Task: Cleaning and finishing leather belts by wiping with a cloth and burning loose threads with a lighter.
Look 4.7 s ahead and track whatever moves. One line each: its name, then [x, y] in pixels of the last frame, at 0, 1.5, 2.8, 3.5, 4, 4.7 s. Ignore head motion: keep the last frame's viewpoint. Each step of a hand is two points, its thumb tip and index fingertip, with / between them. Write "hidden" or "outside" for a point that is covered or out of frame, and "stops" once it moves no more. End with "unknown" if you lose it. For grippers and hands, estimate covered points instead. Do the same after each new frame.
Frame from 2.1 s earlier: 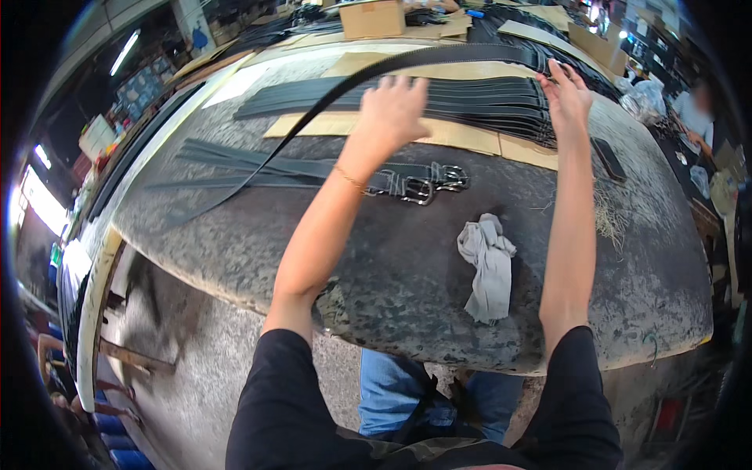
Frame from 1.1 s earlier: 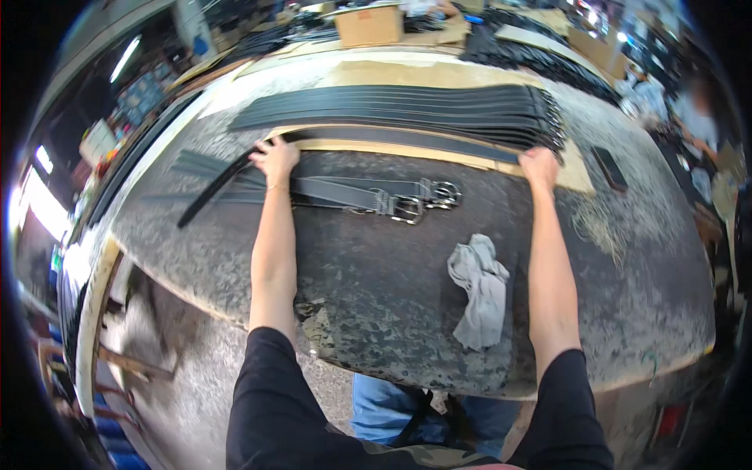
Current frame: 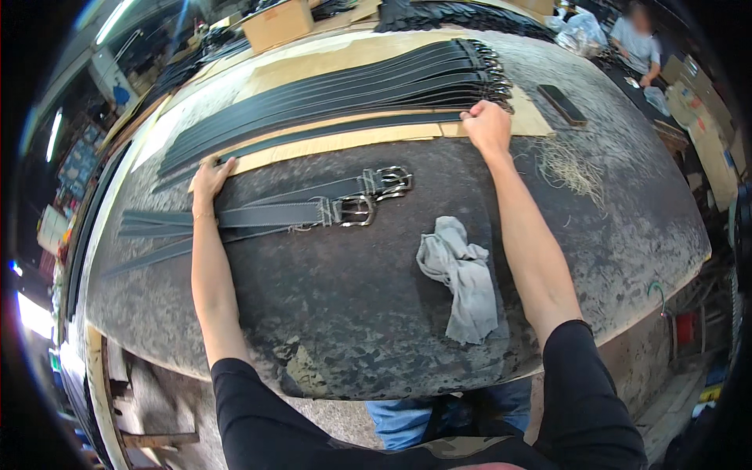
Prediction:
black leather belt with metal buckle: [335, 127] [321, 133] hidden hidden hidden hidden
black leather belt with metal buckle: [264, 215] [232, 228] [370, 342] [393, 362] [462, 370] [553, 366]
grey cloth: [458, 276] [458, 276] [458, 276] [462, 315] [492, 299] [473, 297]
green curved incense coil piece: [658, 293] [658, 293] [666, 289] [672, 313] [666, 319] [665, 320]
left hand: [234, 158]/[217, 157] [318, 229]/[311, 203] [518, 337]/[517, 308] [454, 330]/[469, 302] [499, 311]/[498, 280] [454, 304]/[489, 277]
right hand: [465, 116]/[473, 114] [510, 13]/[508, 6] [666, 287]/[668, 282] [668, 317]/[669, 308] [657, 322]/[659, 319] [656, 323]/[663, 317]

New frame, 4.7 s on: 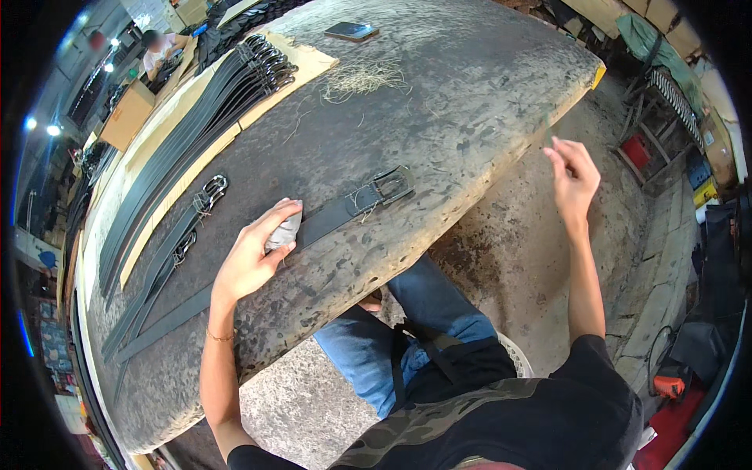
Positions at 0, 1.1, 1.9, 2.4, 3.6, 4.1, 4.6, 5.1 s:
black leather belt with metal buckle: [300, 239] [300, 239] [300, 239] [244, 239] [254, 234] [252, 240] [267, 243] [267, 243]
grey cloth: [283, 231] [492, 134] [330, 202] [276, 211] [276, 207] [275, 208] [306, 133] [310, 125]
green curved incense coil piece: [550, 136] [585, 155] [499, 72] [390, 116] [377, 167] [375, 167] [425, 108] [423, 104]
left hand: [290, 246]/[300, 209] [537, 148]/[544, 124] [356, 195]/[340, 180] [349, 205]/[346, 202] [348, 210]/[346, 205] [347, 210]/[345, 204] [325, 121]/[327, 119] [317, 90]/[308, 99]
right hand: [550, 148]/[554, 137] [586, 169]/[584, 164] [515, 84]/[506, 76] [406, 120]/[401, 119] [388, 162]/[390, 161] [386, 163]/[388, 162] [438, 113]/[436, 112] [438, 111]/[437, 111]

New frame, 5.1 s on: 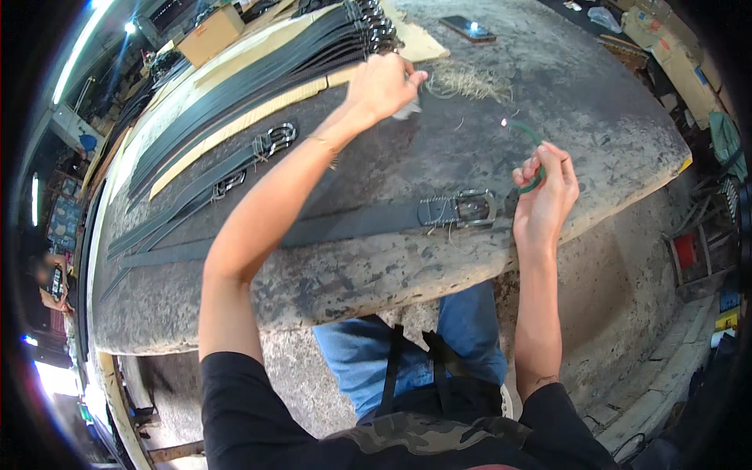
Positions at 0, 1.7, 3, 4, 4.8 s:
black leather belt with metal buckle: [317, 229] [326, 222] [311, 228] [253, 240] [285, 241]
grey cloth: [407, 108] [417, 231] [392, 235] [481, 179] [369, 205]
green curved incense coil piece: [535, 136] [478, 181] [454, 199] [565, 144] [654, 181]
left hand: [423, 75]/[410, 80] [434, 216]/[428, 218] [414, 225]/[410, 225] [454, 198]/[472, 165] [454, 245]/[428, 242]
right hand: [543, 148]/[542, 147] [494, 185]/[497, 185] [473, 200]/[475, 198] [570, 155]/[567, 151] [659, 202]/[653, 194]

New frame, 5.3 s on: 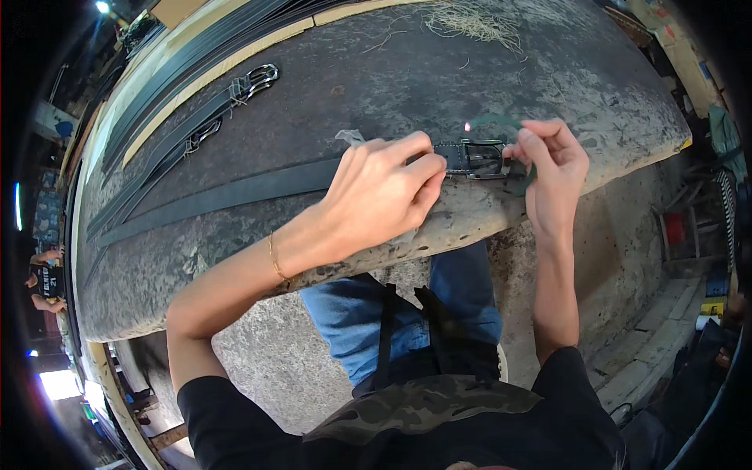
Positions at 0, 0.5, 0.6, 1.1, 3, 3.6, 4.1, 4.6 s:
black leather belt with metal buckle: [300, 179] [316, 171] [319, 169] [312, 171] [253, 195] [253, 195] [253, 195] [270, 157]
grey cloth: [351, 140] [353, 139] [353, 139] [349, 140] [420, 147] [567, 128] [463, 106] [297, 106]
green curved incense coil piece: [505, 120] [494, 157] [495, 157] [491, 154] [654, 161] [651, 178] [630, 268] [658, 201]
left hand: [432, 177]/[434, 171] [424, 183]/[430, 176] [423, 183]/[429, 177] [418, 182]/[425, 176] [378, 185]/[397, 156] [580, 171]/[590, 144] [601, 152]/[579, 130] [395, 132]/[384, 119]
right hand: [528, 132]/[526, 125] [511, 161]/[517, 160] [511, 163]/[516, 163] [509, 161]/[514, 160] [650, 175]/[653, 164] [651, 189]/[648, 195] [628, 278]/[629, 272] [652, 216]/[653, 205]

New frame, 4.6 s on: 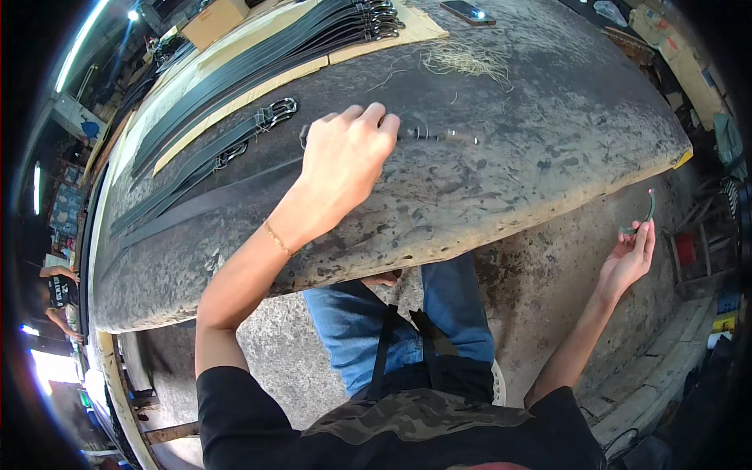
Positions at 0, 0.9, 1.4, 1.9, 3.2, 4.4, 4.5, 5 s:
black leather belt with metal buckle: [282, 176] [278, 189] [313, 168] hidden [301, 182] [329, 184] [329, 184] [290, 192]
grey cloth: [307, 137] [411, 180] hidden hidden [402, 172] [381, 125] [395, 148] [390, 164]
green curved incense coil piece: [651, 211] [488, 77] [454, 131] [452, 135] [449, 131] [546, 69] [540, 65] [534, 68]
left hand: [387, 160]/[377, 149] [423, 150]/[426, 144] [412, 170]/[418, 161] unknown
right hand: [645, 227]/[646, 216] [498, 82]/[491, 81] [471, 128]/[470, 127] [466, 137]/[470, 135] [464, 131]/[467, 133] [555, 79]/[552, 73] [550, 76]/[548, 70] [543, 79]/[541, 72]

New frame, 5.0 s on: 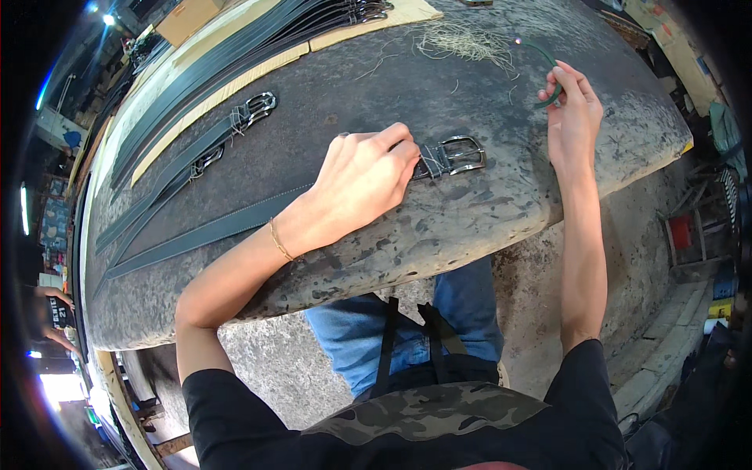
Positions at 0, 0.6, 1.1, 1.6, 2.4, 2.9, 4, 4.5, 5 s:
black leather belt with metal buckle: [276, 208] [275, 207] [289, 202] [293, 198] [295, 200] [286, 204] [278, 208] [278, 208] [299, 203]
grey cloth: [389, 166] [382, 191] [406, 203] [344, 157] [343, 157] [343, 155] [389, 149] [357, 166] hidden
green curved incense coil piece: [546, 58] [537, 61] [481, 124] [451, 155] [452, 148] [439, 156] [526, 97] [644, 145] [615, 164]
left hand: [410, 161]/[404, 159] [384, 191]/[388, 185] [403, 191]/[407, 182] [403, 189]/[404, 178] [403, 187]/[404, 177] [401, 182]/[401, 176] [401, 193]/[425, 165] [389, 207]/[394, 196] [430, 167]/[423, 154]
right hand: [557, 70]/[553, 62] [550, 73]/[546, 66] [499, 130]/[492, 125] [466, 157]/[470, 153] [470, 149]/[474, 146] [457, 156]/[464, 154] [539, 115]/[533, 103] [651, 169]/[653, 157] [615, 189]/[614, 188]

